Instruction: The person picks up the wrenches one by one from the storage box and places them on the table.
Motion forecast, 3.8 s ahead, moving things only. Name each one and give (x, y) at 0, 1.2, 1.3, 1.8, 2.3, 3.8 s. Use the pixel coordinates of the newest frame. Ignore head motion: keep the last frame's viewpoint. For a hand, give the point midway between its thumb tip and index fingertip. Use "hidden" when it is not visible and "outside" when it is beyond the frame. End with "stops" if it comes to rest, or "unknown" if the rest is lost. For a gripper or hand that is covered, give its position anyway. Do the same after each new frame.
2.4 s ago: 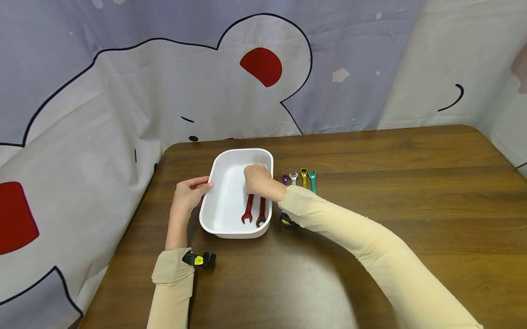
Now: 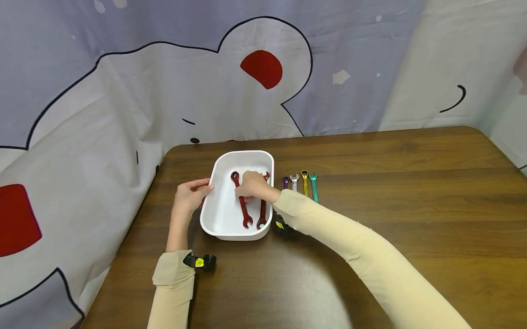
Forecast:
red combination wrench: (242, 200) (239, 198) (238, 196) (235, 194) (237, 195) (252, 190)

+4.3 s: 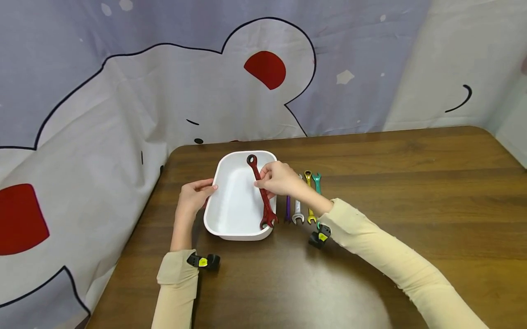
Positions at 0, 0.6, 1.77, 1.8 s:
red combination wrench: hidden (272, 188) (295, 193) (296, 193)

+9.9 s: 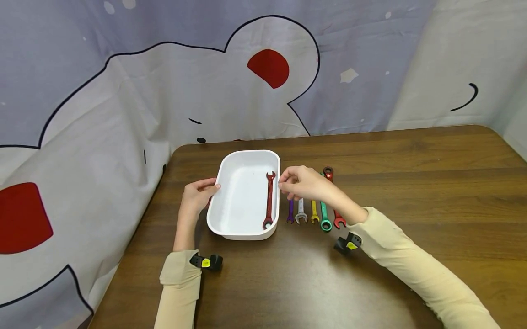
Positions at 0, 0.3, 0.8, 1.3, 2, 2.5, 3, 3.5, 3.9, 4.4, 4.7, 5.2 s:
right hand: (276, 186) (269, 186) (259, 188) (256, 183) (252, 184) (255, 187) stops

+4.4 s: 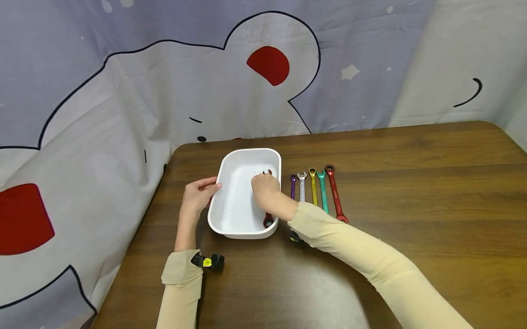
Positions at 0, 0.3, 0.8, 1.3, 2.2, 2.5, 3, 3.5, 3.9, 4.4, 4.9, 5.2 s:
red combination wrench: (268, 198) (264, 198) (262, 200) (260, 200) (259, 199) (256, 200) (256, 199) (254, 199) (252, 195) (250, 194) (249, 189) (249, 189)
right hand: (258, 187) (255, 187) (255, 186) (255, 188) (253, 191) (252, 193) (252, 193) (249, 194) (248, 191) (245, 187) (244, 182) (244, 182)

